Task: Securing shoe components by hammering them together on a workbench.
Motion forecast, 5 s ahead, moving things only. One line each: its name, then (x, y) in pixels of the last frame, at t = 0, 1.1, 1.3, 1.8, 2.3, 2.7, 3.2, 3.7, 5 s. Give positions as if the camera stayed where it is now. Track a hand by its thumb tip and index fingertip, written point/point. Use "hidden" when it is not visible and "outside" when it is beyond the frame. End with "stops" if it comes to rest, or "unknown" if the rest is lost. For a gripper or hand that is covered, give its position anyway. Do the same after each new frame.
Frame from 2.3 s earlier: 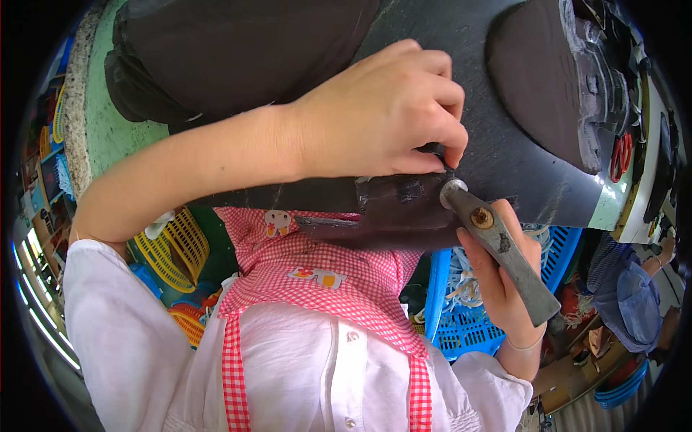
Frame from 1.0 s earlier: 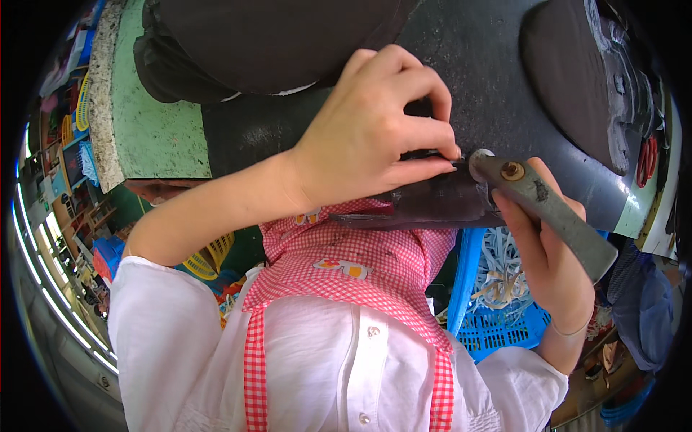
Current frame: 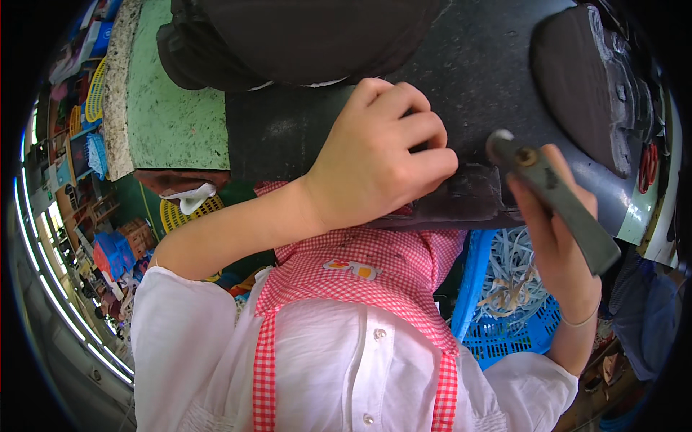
hammer with wooden handle: (541, 181) (581, 209) (581, 189) (567, 171) (560, 156) (556, 154) (539, 160) (644, 152) (661, 157)
dark brown leather shoe piece: (441, 203) (435, 200) (436, 199) (435, 199) (437, 204) (438, 203) (448, 214) (446, 155) (313, 26)
dark brown leather shoe piece: (581, 86) (581, 86) (581, 86) (581, 86) (581, 86) (581, 86) (581, 86) (581, 86) (448, 173)
left hand: (431, 174)/(446, 164) (473, 146)/(487, 144) (473, 147)/(491, 146) (462, 142)/(475, 134) (456, 146)/(467, 139) (453, 147)/(462, 135) (450, 182)/(462, 150) (397, 90)/(417, 41) (502, 120)/(524, 72)
right hand: (514, 192)/(526, 181) (550, 205)/(555, 201) (546, 184)/(551, 180) (535, 171)/(537, 169) (533, 157)/(539, 150) (529, 156)/(531, 150) (517, 167)/(527, 121) (624, 132)/(629, 135) (660, 139)/(665, 134)

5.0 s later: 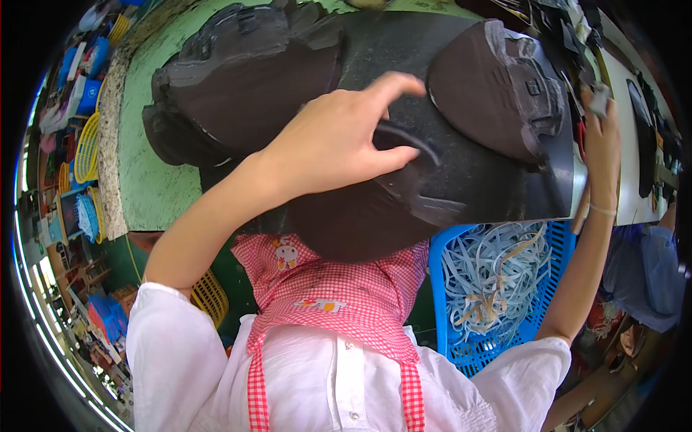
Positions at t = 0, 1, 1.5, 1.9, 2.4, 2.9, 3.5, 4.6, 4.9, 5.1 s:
hammer with wooden handle: (596, 117) (478, 217) (481, 177) (472, 187) (457, 176) (467, 173) (455, 174) (482, 188) (469, 186) (479, 158)
dark brown leather shoe piece: (368, 205) (390, 226) (398, 218) (395, 220) (394, 221) (394, 220) (390, 220) (371, 223) stops
left hand: (402, 151)/(413, 104) (407, 171)/(407, 162) (397, 180)/(394, 173) (390, 181)/(398, 173) (388, 190)/(389, 182) (377, 194)/(384, 186) (368, 199)/(368, 193) (403, 171)/(393, 164) (397, 166)/(389, 160) (394, 172)/(389, 164)
right hand: (588, 101)/(594, 93) (450, 234)/(461, 224) (451, 190)/(463, 178) (449, 192)/(449, 172) (439, 186)/(439, 173) (440, 183)/(441, 171) (435, 187)/(438, 175) (467, 184)/(473, 181) (448, 203)/(449, 174) (448, 175)/(449, 156)

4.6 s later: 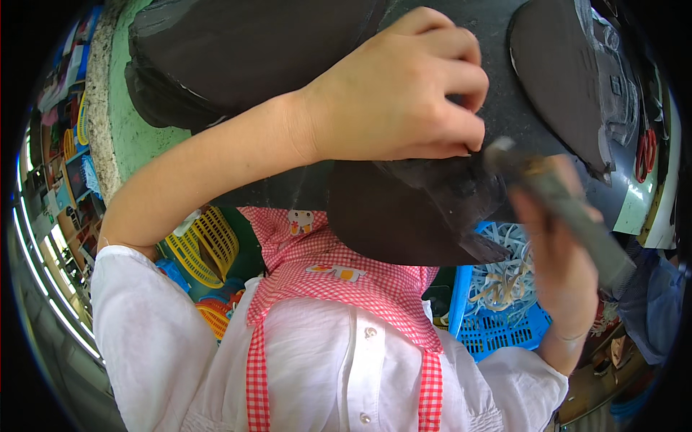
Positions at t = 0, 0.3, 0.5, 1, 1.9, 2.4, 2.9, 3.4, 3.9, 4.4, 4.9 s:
hammer with wooden handle: (550, 194) (535, 186) (559, 161) (529, 164) (572, 134) (542, 150) (632, 152) (624, 153) (615, 142) (617, 134) (647, 185)
dark brown leather shoe piece: (411, 211) (408, 211) (410, 211) (412, 214) (417, 217) (416, 218) (423, 169) (270, 42) stops
dark brown leather shoe piece: (566, 81) (566, 81) (566, 81) (566, 81) (566, 81) (566, 81) (566, 81) (492, 145) (499, 176) (489, 198) (466, 214)
dark brown leather shoe piece: hidden hidden hidden hidden hidden hidden hidden hidden (584, 135) (553, 92) (556, 96)
left hand: (459, 147)/(450, 137) (451, 138)/(444, 130) (446, 145)/(442, 134) (435, 151)/(436, 142) (424, 168)/(440, 143) (423, 165)/(444, 134) (351, 107)/(377, 95) (562, 88)/(598, 44) (525, 110)/(533, 111) (500, 139)/(554, 125) (489, 182)/(501, 170)
right hand: (536, 184)/(542, 182) (506, 199)/(514, 163) (517, 170)/(522, 144) (501, 171)/(503, 161) (534, 157)/(543, 101) (497, 168)/(500, 125) (610, 131)/(608, 130) (589, 131)/(606, 137) (578, 124)/(596, 126) (584, 107)/(598, 119) (626, 190)/(615, 182)

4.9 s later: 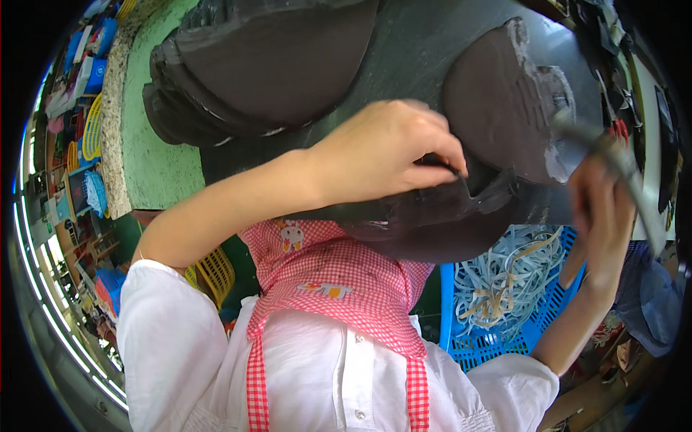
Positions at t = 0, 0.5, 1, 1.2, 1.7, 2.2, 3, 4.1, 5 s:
hammer with wooden handle: (605, 162) (518, 206) (507, 172) (493, 184) (496, 172) (481, 177) (477, 179) (502, 214) (521, 172)
dark brown leather shoe piece: (432, 218) (423, 219) (425, 217) (423, 218) (425, 219) (421, 219) (417, 223) (382, 215) (381, 203)
left hand: (449, 187)/(460, 176) (430, 161)/(424, 152) (420, 167)/(421, 156) (417, 163)/(419, 157) (410, 180)/(413, 170) (403, 169)/(403, 157) (390, 188)/(393, 183) (451, 146)/(452, 137) (434, 141)/(430, 134)
right hand: (583, 172)/(575, 170) (486, 220)/(485, 213) (481, 177)/(487, 171) (472, 186)/(480, 180) (471, 181)/(479, 173) (461, 196)/(462, 150) (454, 194)/(465, 185) (479, 214)/(486, 208) (491, 175)/(494, 169)

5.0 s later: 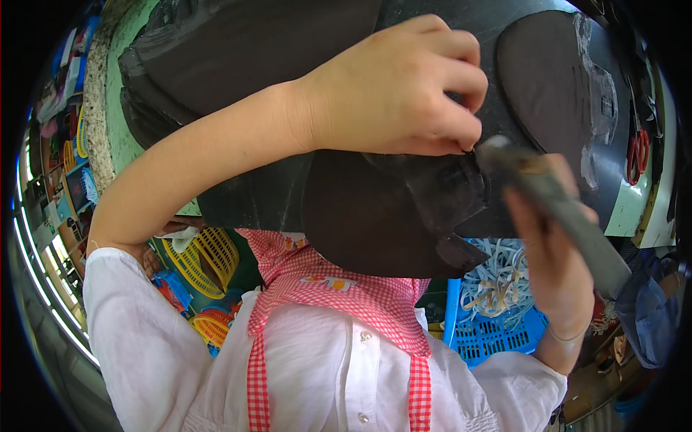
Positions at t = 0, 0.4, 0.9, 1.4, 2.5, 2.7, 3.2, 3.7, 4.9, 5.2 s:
hammer with wooden handle: (547, 194) (531, 164) (518, 164) (522, 158) (612, 163) (582, 149) (602, 225) (505, 269) (509, 194) (504, 196)
dark brown leather shoe piece: (389, 211) (390, 207) (392, 218) (393, 219) (254, 71) stops
dark brown leather shoe piece: (551, 92) (551, 92) (551, 92) (551, 92) (542, 79) (506, 89) (531, 147) (424, 221) (415, 226) (414, 229)
left hand: (453, 145)/(449, 138) (431, 130)/(438, 118) (429, 142)/(438, 130) (421, 148)/(424, 139) outside (492, 71)/(544, 28) (558, 126)/(561, 112) (440, 184)/(452, 173) (412, 159)/(414, 150) (402, 162)/(407, 149)
right hand: (514, 193)/(518, 186) (501, 173)/(510, 166) (494, 164)/(498, 155) (495, 157)/(501, 152) (588, 128)/(603, 129) (557, 138)/(563, 125) (585, 205)/(589, 195) (481, 278)/(497, 265) (478, 205)/(493, 197) (473, 204)/(478, 163)

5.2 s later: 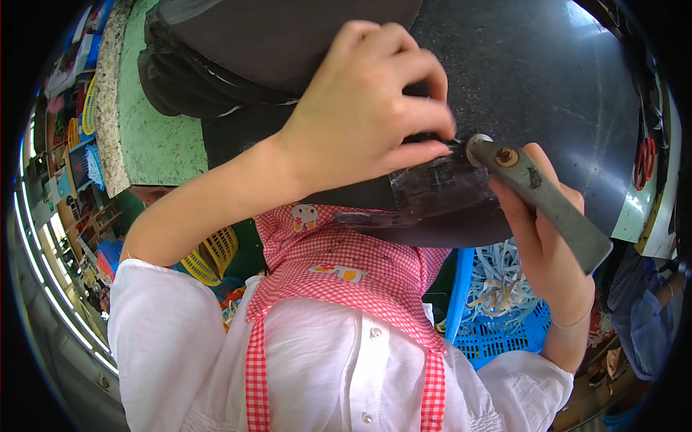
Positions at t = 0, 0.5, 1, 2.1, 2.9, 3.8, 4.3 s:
hammer with wooden handle: (528, 180) (527, 175) (511, 184) (555, 208) (542, 170) (536, 147) (525, 146)
dark brown leather shoe piece: (443, 203) (442, 201) (436, 210) (431, 197) (434, 201) (430, 208) (437, 215)
left hand: (430, 141)/(437, 126) (420, 155)/(429, 140) (425, 153)/(430, 138) (477, 138)/(470, 130) (457, 132)/(450, 120) (442, 140)/(441, 131) (442, 174)/(453, 124)
right hand: (497, 187)/(504, 147) (501, 178)/(510, 174) (491, 190)/(491, 149) (529, 216)/(532, 206) (517, 184)/(523, 146) (507, 167)/(510, 127) (498, 163)/(501, 129)

